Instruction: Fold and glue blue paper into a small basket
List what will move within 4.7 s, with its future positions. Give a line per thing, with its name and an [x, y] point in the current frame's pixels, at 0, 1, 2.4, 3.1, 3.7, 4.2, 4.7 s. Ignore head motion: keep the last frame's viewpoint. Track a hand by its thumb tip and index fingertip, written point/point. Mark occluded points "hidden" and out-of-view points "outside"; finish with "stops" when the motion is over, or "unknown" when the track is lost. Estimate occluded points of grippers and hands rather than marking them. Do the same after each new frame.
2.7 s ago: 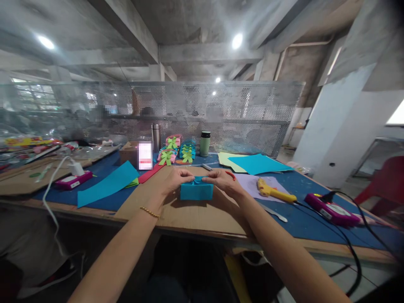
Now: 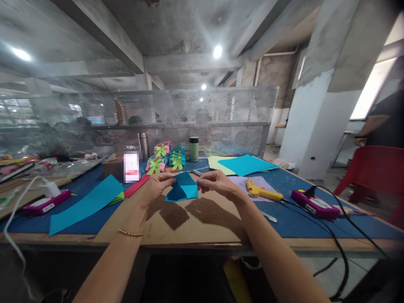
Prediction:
folded blue paper basket: [183, 188] [180, 194] [182, 198] [177, 187] [177, 191] stops
left hand: [178, 180]/[178, 178] [179, 184]/[180, 184] [180, 186]/[179, 189] [174, 177]/[173, 176] [176, 180]/[176, 180] [177, 181]/[177, 181] [178, 182]/[179, 183]
right hand: [197, 181]/[199, 189] [193, 203]/[199, 203] [191, 196]/[198, 199] [193, 191]/[194, 196] [195, 196]/[200, 200] [199, 194]/[203, 198] [198, 195]/[197, 200]

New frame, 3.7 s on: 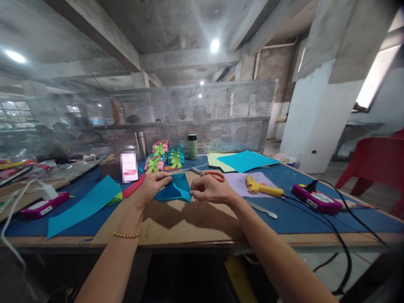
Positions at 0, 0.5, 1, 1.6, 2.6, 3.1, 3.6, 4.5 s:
folded blue paper basket: [175, 189] [176, 189] [177, 191] [174, 183] [176, 174] [174, 175] [175, 178] [179, 200]
left hand: [174, 178]/[174, 179] [175, 179]/[175, 179] [176, 180]/[177, 182] [172, 175]/[173, 174] [167, 168]/[168, 166] [164, 167]/[166, 166] [168, 170]/[169, 170] [179, 184]/[181, 185]
right hand: [193, 194]/[198, 198] [197, 192]/[201, 196] [197, 193]/[196, 198] [184, 193]/[183, 174] [175, 175]/[174, 177] [171, 174]/[174, 174] [192, 168]/[187, 166] [179, 181]/[189, 189]

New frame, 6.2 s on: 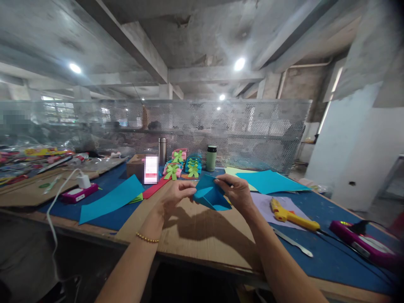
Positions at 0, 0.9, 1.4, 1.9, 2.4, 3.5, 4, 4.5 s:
folded blue paper basket: [211, 193] [213, 194] [213, 193] [213, 192] [210, 197] [203, 213] [202, 213] [208, 199]
left hand: [198, 191]/[198, 196] [197, 188]/[198, 194] [203, 203]/[209, 191] [201, 197]/[206, 191] [198, 191]/[202, 192] unknown
right hand: [216, 180]/[214, 183] [220, 180]/[219, 181] [221, 179]/[220, 181] [220, 180]/[219, 182] [216, 184]/[214, 186] [204, 197]/[206, 204] [204, 201]/[204, 205] [212, 189]/[212, 194]

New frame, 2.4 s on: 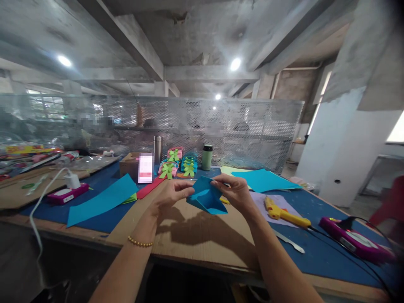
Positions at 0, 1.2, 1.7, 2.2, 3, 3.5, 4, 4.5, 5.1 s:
folded blue paper basket: [206, 196] [198, 212] [198, 212] [204, 198] [205, 209] [210, 221] [212, 227] [206, 228] [205, 222]
right hand: [212, 183]/[210, 185] [200, 196]/[202, 203] [199, 200]/[199, 204] [208, 188]/[208, 193] [208, 193]/[209, 197] [212, 200]/[211, 203] [210, 204]/[210, 207] stops

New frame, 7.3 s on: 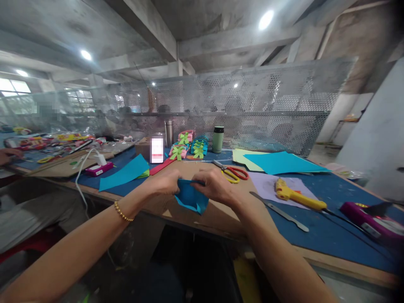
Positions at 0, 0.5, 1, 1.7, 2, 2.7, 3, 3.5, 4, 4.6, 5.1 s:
folded blue paper basket: [191, 196] [191, 194] [190, 194] [193, 194] [191, 196] [191, 198] [192, 197] [193, 198] [192, 195] [193, 192] [191, 187]
right hand: [195, 184]/[195, 189] [195, 182]/[196, 187] [194, 182]/[195, 186] [194, 181]/[196, 186] [194, 182]/[195, 187] [195, 184]/[195, 189] [195, 184]/[196, 189] [193, 186]/[195, 190] [196, 181]/[198, 186] [198, 176]/[197, 180] [197, 168]/[194, 165]

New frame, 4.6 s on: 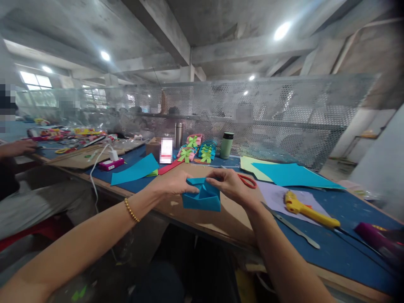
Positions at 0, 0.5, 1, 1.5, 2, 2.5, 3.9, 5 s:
folded blue paper basket: [201, 195] [201, 190] [195, 185] [193, 188] [192, 183] [185, 173] [204, 172] [206, 171]
left hand: [199, 193]/[195, 193] [201, 179]/[200, 184] [197, 175]/[199, 178] [198, 185]/[199, 180] [196, 181]/[197, 175] [187, 170]/[189, 164] [197, 168]/[197, 168] [197, 169]/[197, 174]
right hand: [207, 180]/[206, 184] [209, 172]/[204, 169] unknown

